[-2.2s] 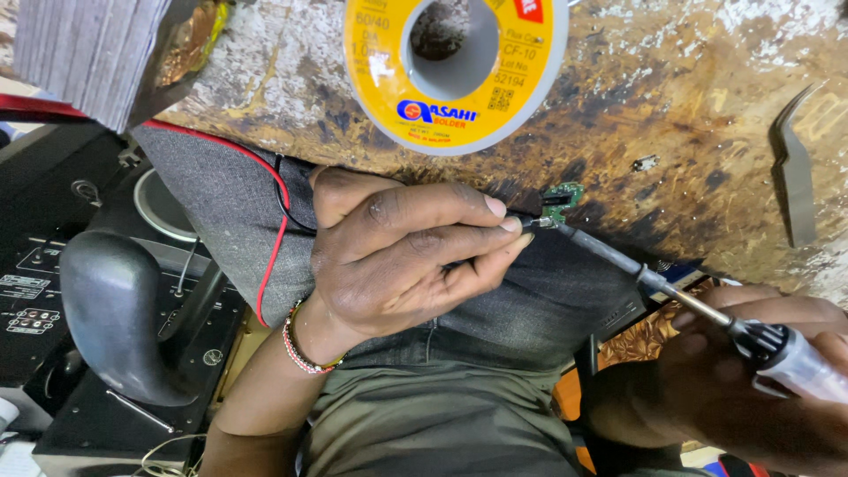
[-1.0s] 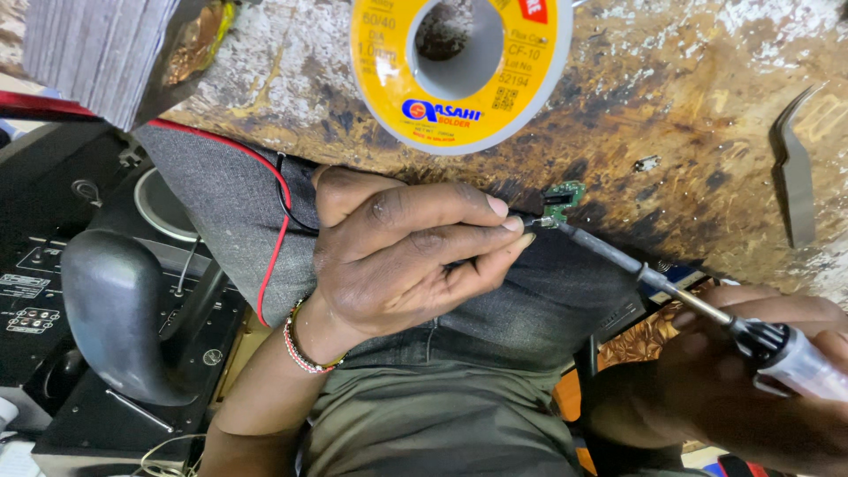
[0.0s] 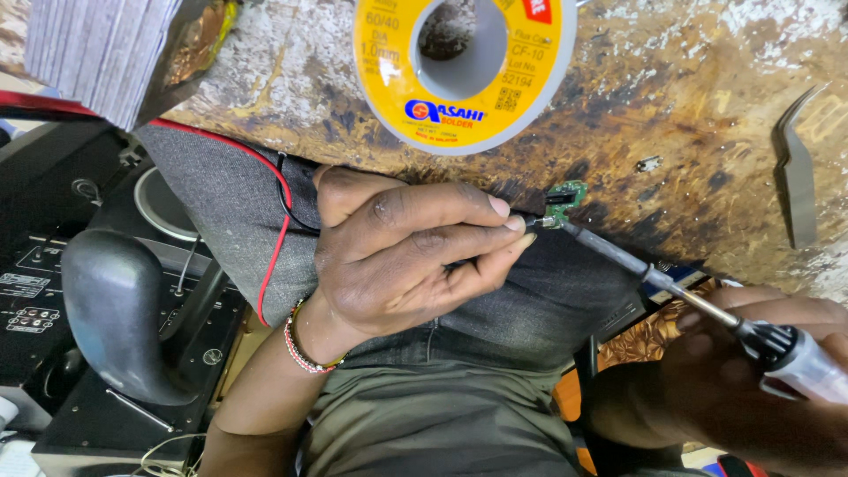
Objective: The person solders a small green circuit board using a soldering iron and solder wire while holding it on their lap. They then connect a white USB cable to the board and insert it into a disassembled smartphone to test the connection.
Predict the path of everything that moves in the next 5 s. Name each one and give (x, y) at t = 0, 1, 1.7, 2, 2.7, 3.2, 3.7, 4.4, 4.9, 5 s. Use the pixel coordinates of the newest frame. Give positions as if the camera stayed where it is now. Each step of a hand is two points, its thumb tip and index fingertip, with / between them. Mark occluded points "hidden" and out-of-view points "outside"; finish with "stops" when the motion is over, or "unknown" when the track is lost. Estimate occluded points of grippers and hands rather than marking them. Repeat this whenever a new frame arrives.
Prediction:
right hand: (808, 360)/(735, 349) (822, 416)/(747, 356) (822, 427)/(748, 347) (828, 430)/(731, 348) (830, 406)/(747, 354) (778, 336)/(731, 343) (797, 359)/(753, 352) (813, 407)/(750, 360) (825, 409)/(761, 360) (830, 405)/(761, 357)

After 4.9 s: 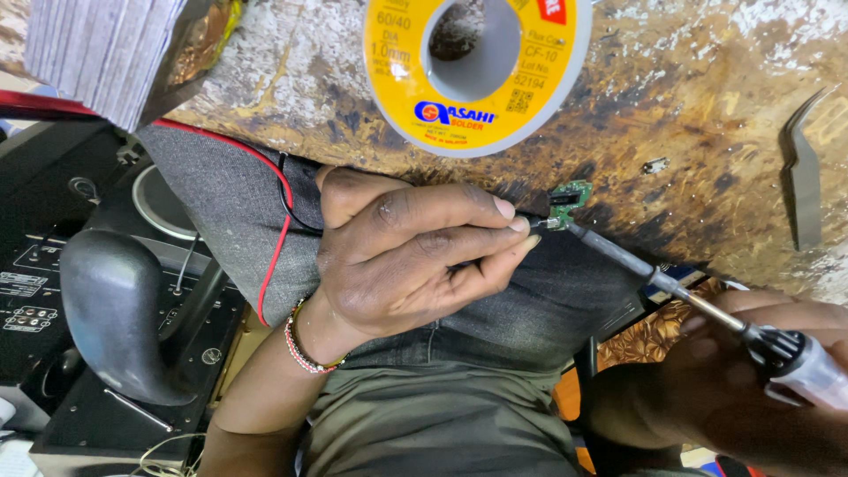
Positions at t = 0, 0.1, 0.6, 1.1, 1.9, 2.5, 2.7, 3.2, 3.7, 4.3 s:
soldering iron: (754, 335) (751, 336) (751, 335) (749, 334) (753, 334) (751, 333) (752, 334) (750, 336) (689, 352) (757, 346)
right hand: (827, 411)/(762, 361) (832, 407)/(762, 358) (774, 343)/(759, 353) (813, 397)/(750, 367) (830, 402)/(765, 355) (830, 392)/(772, 355) (812, 381)/(764, 360) (827, 395)/(782, 352) (821, 440)/(768, 382) (835, 431)/(766, 374)

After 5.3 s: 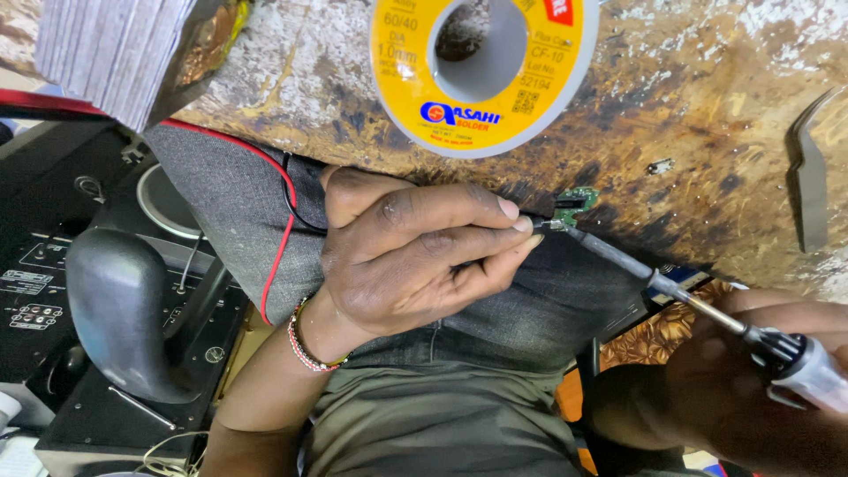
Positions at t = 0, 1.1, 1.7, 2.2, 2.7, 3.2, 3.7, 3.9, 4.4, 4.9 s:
soldering iron: (755, 337) (760, 340) (760, 340) (783, 351) outside outside outside outside outside outside
small green circuit board: (572, 207) (572, 207) (573, 208) (570, 212) (629, 407) outside outside outside outside outside
short black USB plug stub: (539, 224) (539, 225) (540, 228) (537, 230) (569, 411) outside outside outside outside outside
left hand: (533, 226)/(521, 235) (535, 226)/(524, 232) (532, 226)/(523, 236) (531, 230)/(519, 237) (568, 404)/(555, 400) outside outside outside outside outside
right hand: outside/(788, 375) (847, 438)/(751, 367) (799, 406)/(738, 365) (845, 443)/(778, 382) (756, 441)/(716, 364) outside outside outside outside outside

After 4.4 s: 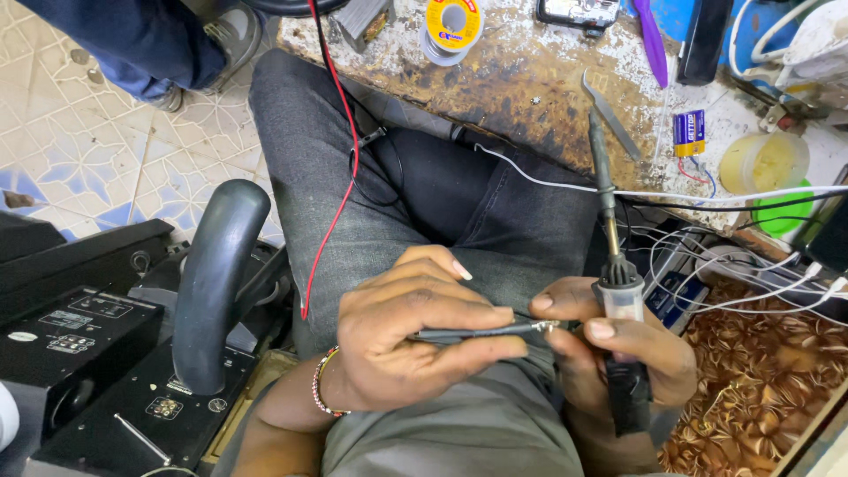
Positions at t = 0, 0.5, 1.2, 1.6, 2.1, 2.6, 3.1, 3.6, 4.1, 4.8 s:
soldering iron: (617, 265) (618, 267) (633, 252) (662, 197) (570, 149) (574, 160) (630, 191) (560, 269) (658, 354) (625, 364)
small green circuit board: (556, 325) (539, 315) (548, 308) (489, 142) (520, 187) (518, 218) (525, 253) (461, 255) (430, 281) (427, 291)
short black USB plug stub: (477, 331) (470, 310) (474, 308) (453, 166) (461, 190) (468, 205) (476, 222) (437, 202) (425, 223) (428, 233)
left hand: (524, 353)/(499, 319) (516, 324)/(494, 295) (514, 326)/(498, 293) (475, 173)/(467, 155) (484, 195)/(483, 178) (485, 212)/(489, 194) (487, 232)/(488, 230) (430, 214)/(453, 219) (411, 238)/(442, 245) (412, 253)/(448, 249)
right hand: (560, 343)/(604, 331) (558, 344)/(608, 334) (570, 323)/(618, 317) (622, 265)/(652, 241) (520, 209)/(558, 188) (532, 225)/(576, 207) (546, 265)/(605, 249) (497, 331)/(524, 323) (662, 365)/(653, 377) (649, 354)/(608, 383)

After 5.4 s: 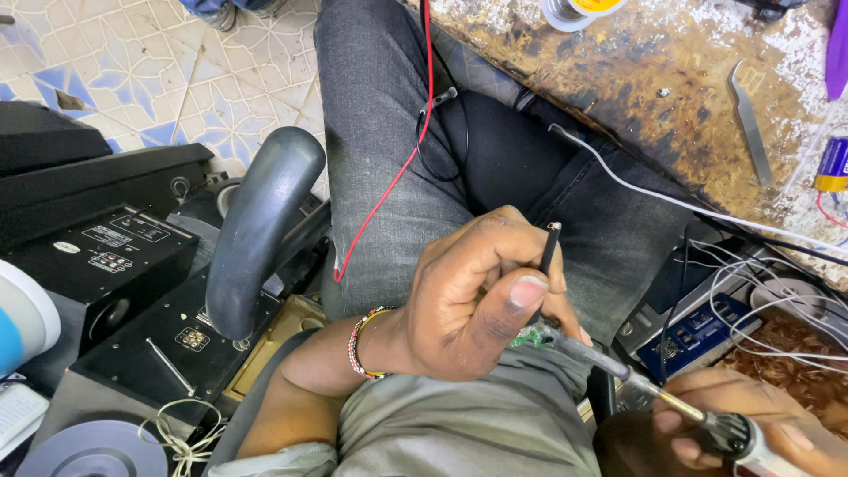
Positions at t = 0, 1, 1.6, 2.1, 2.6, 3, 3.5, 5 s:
small green circuit board: (533, 335) (513, 271) (527, 265) (597, 299) (645, 294) (684, 213) (660, 113) (659, 120)
short black USB plug stub: (547, 261) (547, 299) (567, 304) (578, 336) (650, 357) (605, 162) (682, 23) (682, 23)
white USB cable: (676, 201) (676, 201) (676, 201) (676, 201) (676, 201) (676, 201) (676, 201) (729, 229)
left hand: (533, 291)/(556, 279) (494, 207)/(513, 216) (510, 203)/(526, 208) (537, 276)/(534, 246) (596, 302)/(593, 269) (572, 143)/(568, 135) (610, 53)/(607, 19) (634, 124)/(680, 100)

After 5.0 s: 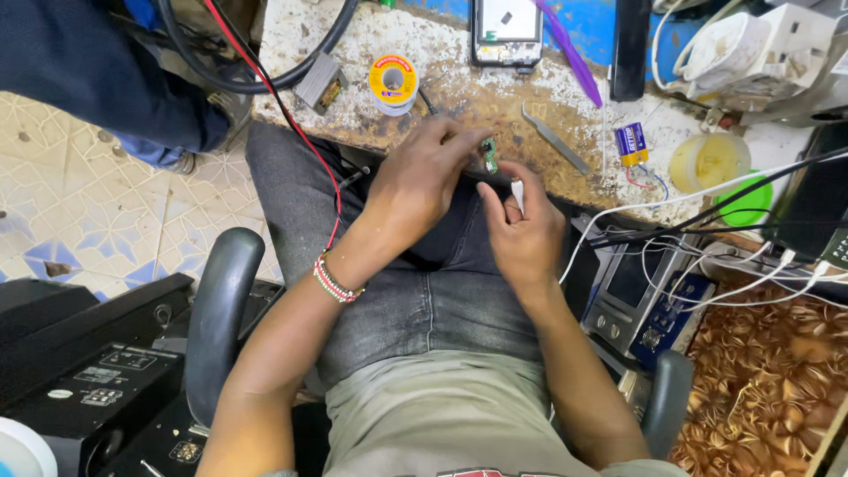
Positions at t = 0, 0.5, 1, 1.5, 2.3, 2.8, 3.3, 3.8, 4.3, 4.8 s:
small green circuit board: (489, 156) (492, 153) (491, 210) (479, 230) (480, 239) (480, 250) (480, 241) (514, 250) hidden hidden
white USB cable: (596, 216) (601, 212) (600, 208) (575, 210) (567, 210) (565, 211) (563, 205) (566, 198) (511, 207) (507, 210)
left hand: (471, 164)/(492, 140) (484, 160)/(482, 147) (486, 224)/(489, 186) (471, 245)/(476, 211) (474, 254)/(479, 220) (479, 265)/(484, 227) (479, 257)/(487, 218) (478, 276)/(479, 213) (442, 304)/(468, 298) (439, 293)/(467, 293)
right hand: (484, 187)/(500, 165) (536, 197)/(519, 178) (527, 233)/(528, 217) (506, 254)/(519, 233) (514, 251)/(501, 245) (519, 259)/(504, 248) (520, 253)/(503, 250) (479, 279)/(494, 262) (498, 338)/(469, 328) (493, 331)/(474, 329)

